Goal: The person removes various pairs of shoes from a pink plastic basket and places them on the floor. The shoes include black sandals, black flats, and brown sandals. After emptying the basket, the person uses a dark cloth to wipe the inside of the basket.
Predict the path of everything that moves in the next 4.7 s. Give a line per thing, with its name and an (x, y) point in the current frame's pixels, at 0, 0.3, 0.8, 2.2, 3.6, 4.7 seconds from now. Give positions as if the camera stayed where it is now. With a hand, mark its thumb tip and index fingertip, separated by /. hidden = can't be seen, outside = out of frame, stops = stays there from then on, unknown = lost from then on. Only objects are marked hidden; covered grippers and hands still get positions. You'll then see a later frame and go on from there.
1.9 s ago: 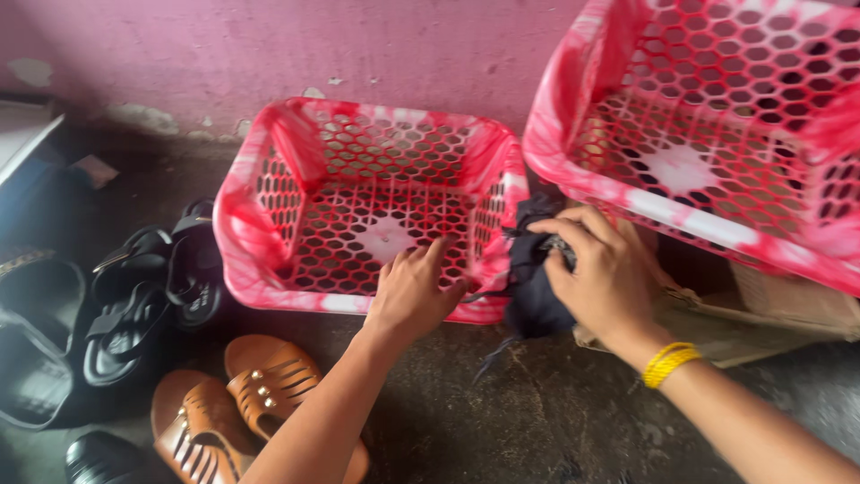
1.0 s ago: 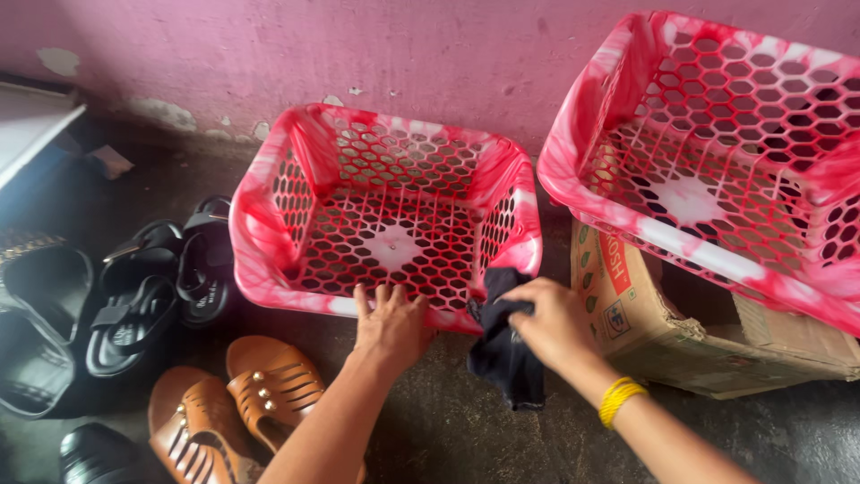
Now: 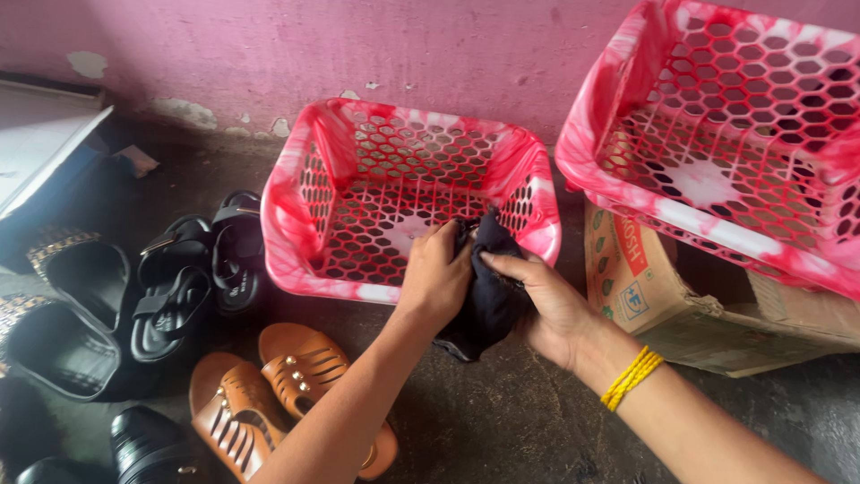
dark cloth: (486, 289) (556, 238) (445, 292) (332, 291) (269, 253) (295, 250)
pink plastic basket: (410, 204) (410, 204) (418, 203) (447, 213) (439, 201) (438, 222)
left hand: (472, 239)/(458, 228) (450, 282)/(432, 251) (410, 312)/(411, 287) (326, 284)/(307, 270) (281, 265)/(250, 244) (275, 255)/(271, 239)
right hand: (489, 255)/(473, 246) (558, 251)/(550, 210) (462, 309)/(447, 278) (358, 288)/(340, 270) (415, 306)/(409, 262) (416, 309)/(383, 288)

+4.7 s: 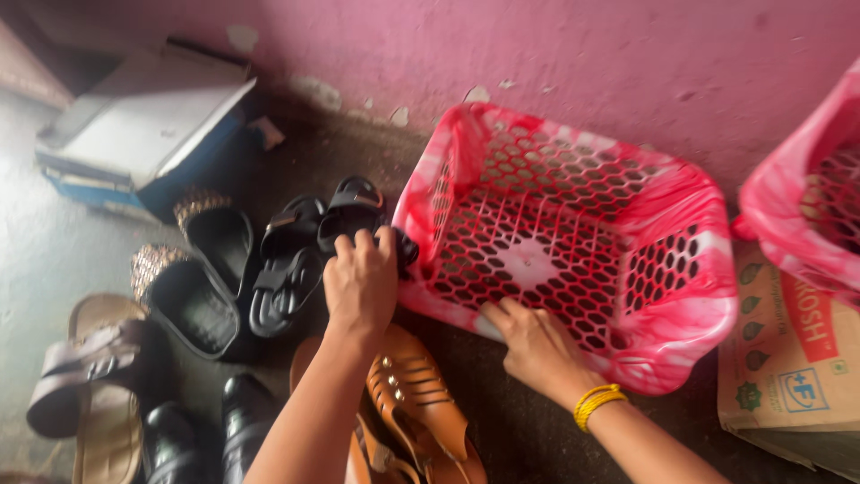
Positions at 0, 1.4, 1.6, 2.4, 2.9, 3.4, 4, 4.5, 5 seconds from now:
dark cloth: (399, 253) (712, 283) (654, 314) (413, 263) (413, 288) (522, 242) (523, 209) (411, 212) (397, 193)
pink plastic basket: (564, 247) (546, 243) (543, 247) (569, 256) (578, 251) (565, 241) stops
left hand: (379, 254)/(377, 237) (457, 341)/(481, 302) (465, 345)/(488, 316) (388, 246)/(405, 216) (406, 247)/(405, 226) (402, 241)/(396, 212) (413, 235)/(395, 200) (405, 247)/(402, 224) (410, 251)/(397, 242)
right hand: (520, 342)/(486, 310) (714, 332)/(705, 286) (678, 350)/(655, 324) (425, 313)/(413, 273) (424, 335)/(414, 300) (547, 265)/(530, 243) (570, 212)/(529, 172) (436, 222)/(408, 188) (416, 198)/(399, 183)

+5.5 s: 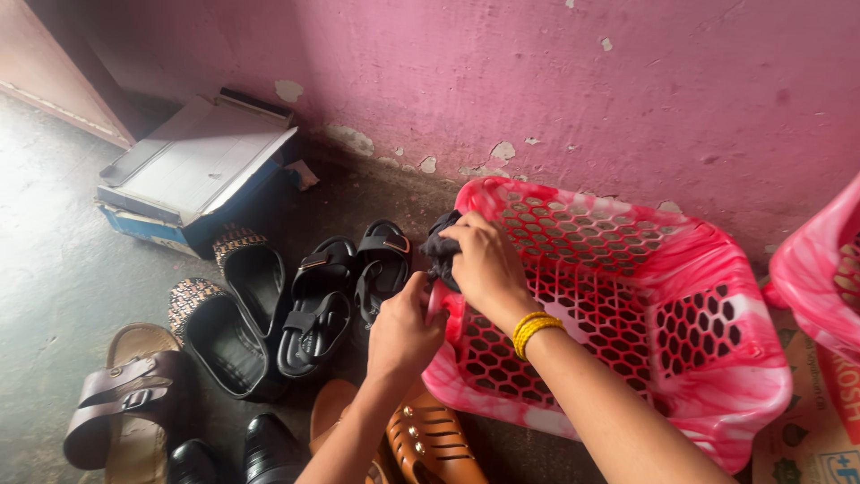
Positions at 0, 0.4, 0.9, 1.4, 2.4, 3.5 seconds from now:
dark cloth: (442, 249) (462, 289) (528, 254) (440, 247) (502, 281) (480, 261)
pink plastic basket: (602, 320) (599, 317) (601, 340) (610, 321) (602, 337) (605, 310)
left hand: (442, 310)/(430, 285) (436, 310)/(432, 277) (471, 286)/(424, 255) (448, 291)/(425, 250) (463, 296)/(433, 253) (470, 270)/(441, 215)
right hand: (463, 254)/(443, 234) (489, 298)/(456, 282) (536, 243)/(535, 215) (453, 245)/(436, 230) (512, 267)/(503, 241) (490, 271)/(481, 243)

